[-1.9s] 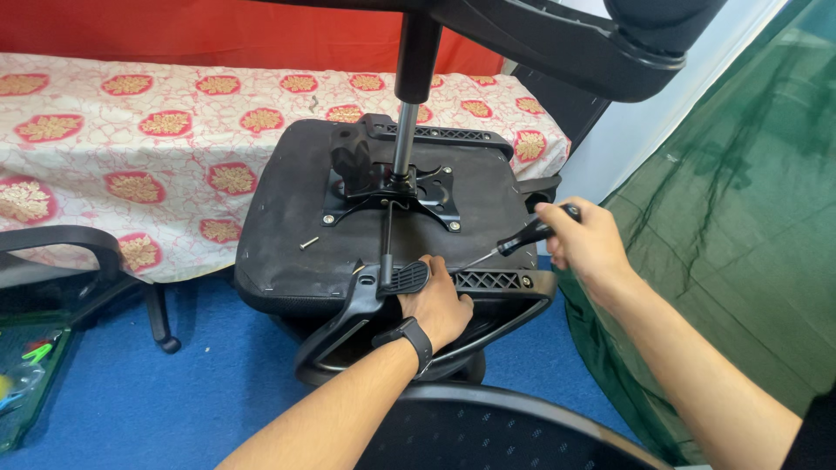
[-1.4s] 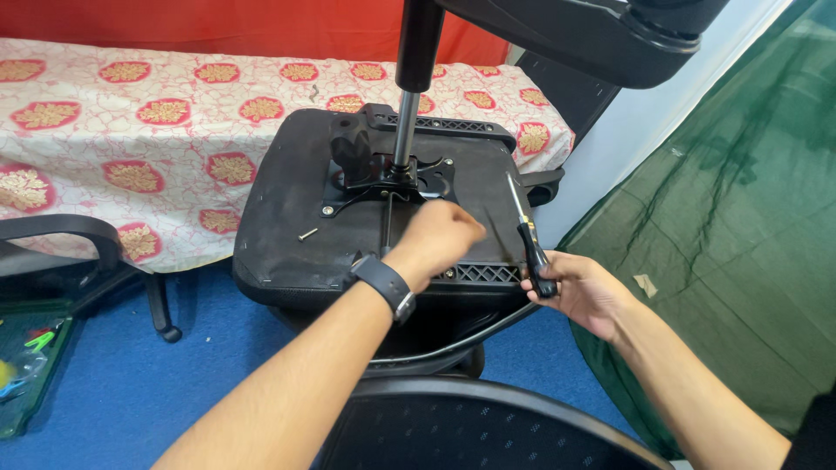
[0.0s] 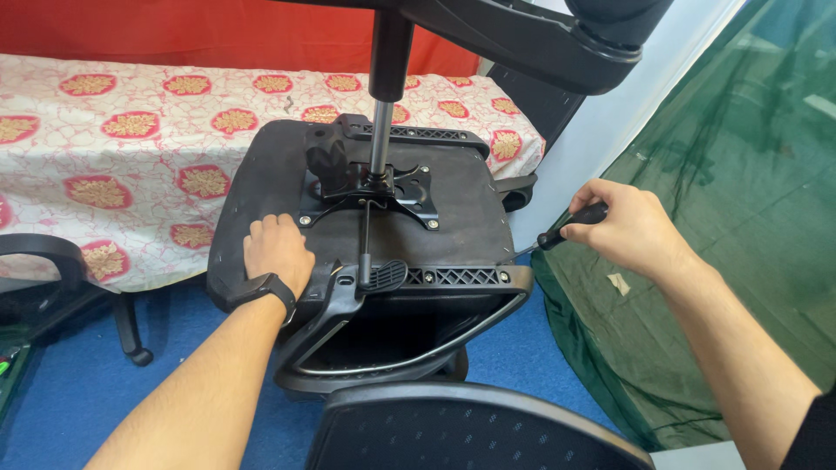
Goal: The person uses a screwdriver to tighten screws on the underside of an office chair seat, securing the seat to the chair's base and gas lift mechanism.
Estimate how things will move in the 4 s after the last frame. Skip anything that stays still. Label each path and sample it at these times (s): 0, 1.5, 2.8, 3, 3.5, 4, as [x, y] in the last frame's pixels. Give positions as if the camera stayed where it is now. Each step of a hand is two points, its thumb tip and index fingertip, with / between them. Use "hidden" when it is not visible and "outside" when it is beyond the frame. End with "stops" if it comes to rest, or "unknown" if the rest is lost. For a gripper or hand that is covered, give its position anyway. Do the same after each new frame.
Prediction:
black-handled screwdriver: [554, 236] [540, 242] [532, 243] stops
left hand: [302, 244]/[291, 230] [487, 300]/[500, 272] [480, 296]/[493, 272] [481, 295]/[496, 268] [482, 300]/[491, 275] [482, 304]/[491, 276]
right hand: [568, 233]/[578, 215] [551, 201]/[569, 208] [538, 202]/[556, 219] [535, 201]/[538, 190] [537, 203]/[544, 191] [533, 195]/[557, 198]

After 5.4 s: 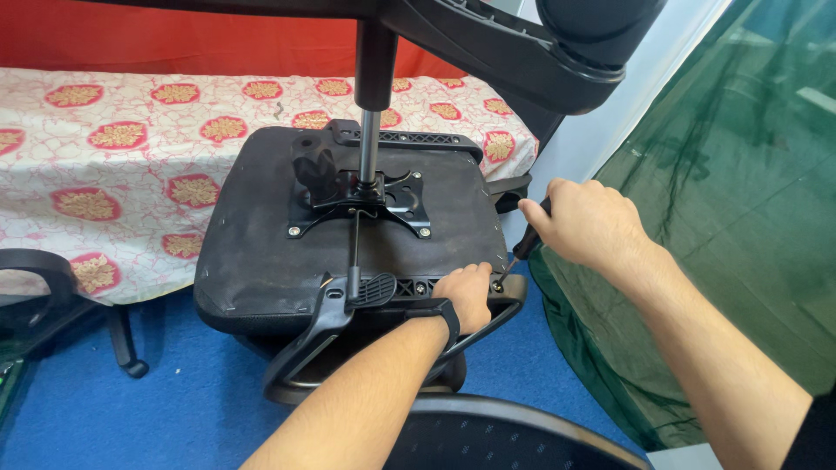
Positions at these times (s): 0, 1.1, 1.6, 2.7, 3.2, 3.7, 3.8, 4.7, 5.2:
right hand: [526, 208]/[561, 219] [521, 213]/[555, 219] [536, 221]/[538, 204] [533, 215]/[554, 201] [539, 222]/[551, 210] [514, 219]/[537, 207] [513, 218]/[541, 208] [529, 205]/[535, 201] [522, 201]/[546, 204]

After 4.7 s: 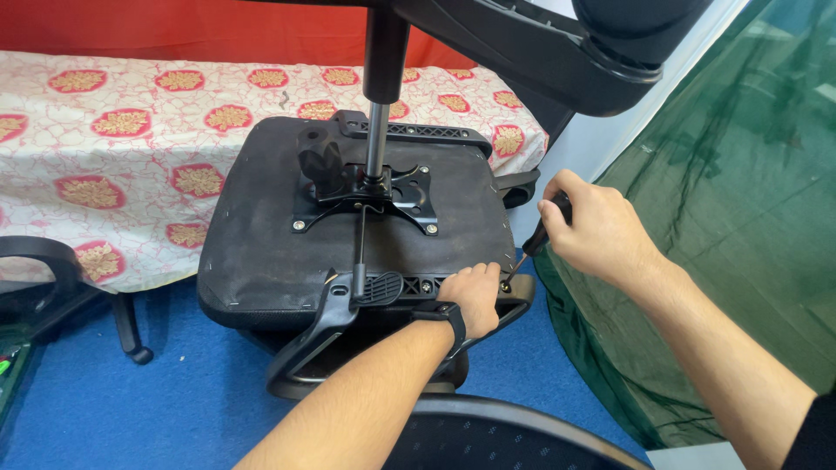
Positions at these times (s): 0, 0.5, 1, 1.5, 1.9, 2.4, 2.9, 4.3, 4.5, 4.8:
black-handled screwdriver: [536, 242] [537, 241] [539, 240] [538, 241] [540, 239] [535, 239] [539, 238] [541, 236] [547, 237] [583, 265]
right hand: [545, 207]/[552, 202] [538, 202]/[562, 205] [549, 206]/[572, 204] [544, 203]/[581, 209] [550, 203]/[560, 187] [536, 204]/[558, 198] [547, 199]/[569, 196] [544, 200]/[588, 201] [551, 201]/[596, 204] [608, 233]/[618, 258]

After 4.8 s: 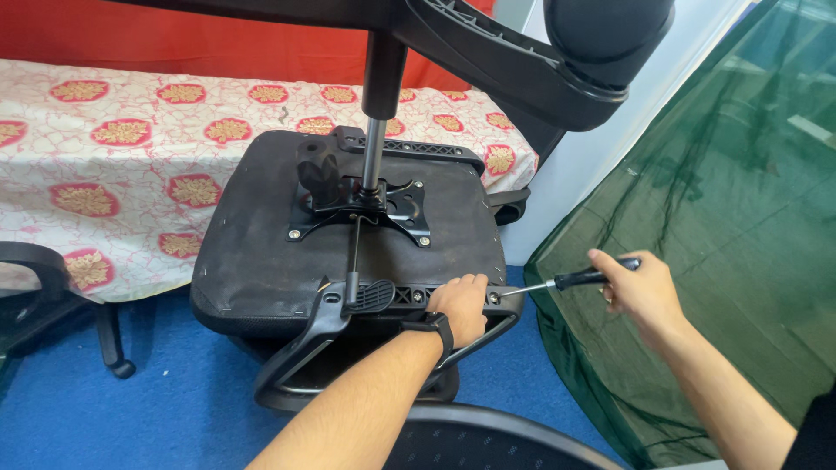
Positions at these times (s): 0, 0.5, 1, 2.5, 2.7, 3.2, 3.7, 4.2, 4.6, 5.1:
black-handled screwdriver: [568, 281] [571, 313] [578, 309] [504, 296] [501, 296] [476, 325] [431, 340] [417, 260] [408, 250] [408, 237]
black office chair with gas lift and lattice armrest brackets: [364, 211] [364, 211] [364, 211] [370, 218] [371, 218] [372, 226] [350, 226] stops
left hand: [480, 318]/[480, 292] [475, 319]/[476, 293] [471, 313]/[474, 292] [445, 326]/[457, 300] [439, 328]/[454, 301] [413, 351]/[430, 318] [383, 307]/[384, 306] [370, 292]/[370, 264] [375, 296]/[374, 281] [372, 297]/[374, 280]
right hand: [592, 250]/[601, 274] [607, 325]/[595, 333] [559, 333]/[562, 326] [513, 338]/[519, 299] [516, 348]/[517, 306] [483, 384]/[505, 354] [413, 367]/[444, 373] [425, 262]/[438, 246] [414, 244]/[427, 227] [406, 214]/[431, 201]

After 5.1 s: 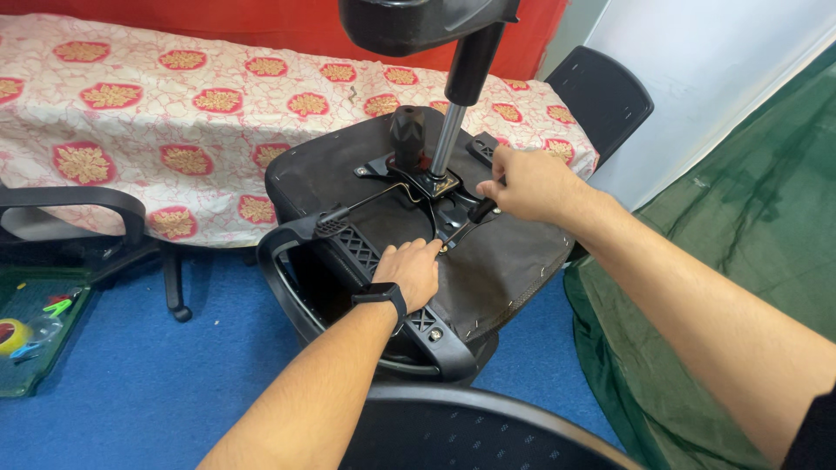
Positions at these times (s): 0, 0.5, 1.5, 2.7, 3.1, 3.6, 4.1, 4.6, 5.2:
right hand: [480, 191]/[503, 181] [480, 181]/[513, 161] [483, 186]/[496, 172] [475, 191]/[485, 174] [468, 182]/[500, 165] [470, 194]/[495, 166] [478, 192]/[499, 164] [484, 205]/[479, 182] [490, 198]/[489, 177]

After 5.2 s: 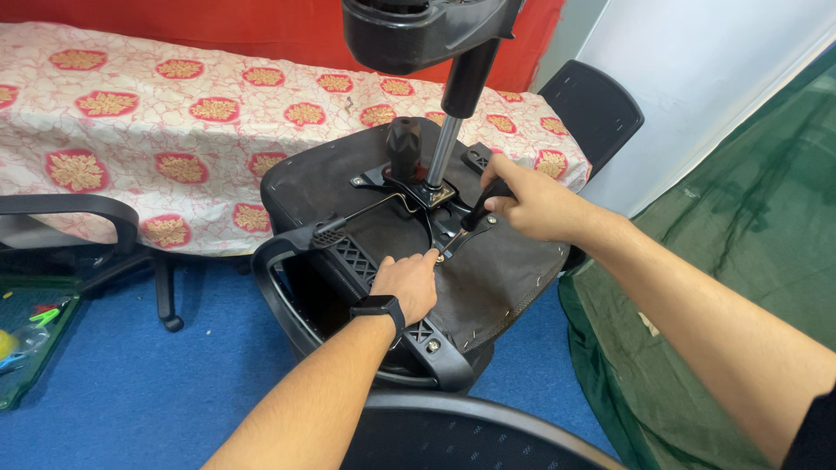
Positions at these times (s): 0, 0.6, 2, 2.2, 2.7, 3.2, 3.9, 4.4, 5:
right hand: [487, 206]/[486, 186] [482, 196]/[500, 178] [489, 197]/[511, 182] [486, 207]/[492, 186] [467, 214]/[480, 181] [481, 211]/[483, 186] [466, 210]/[461, 189] [477, 216]/[466, 196] [472, 198]/[492, 186]

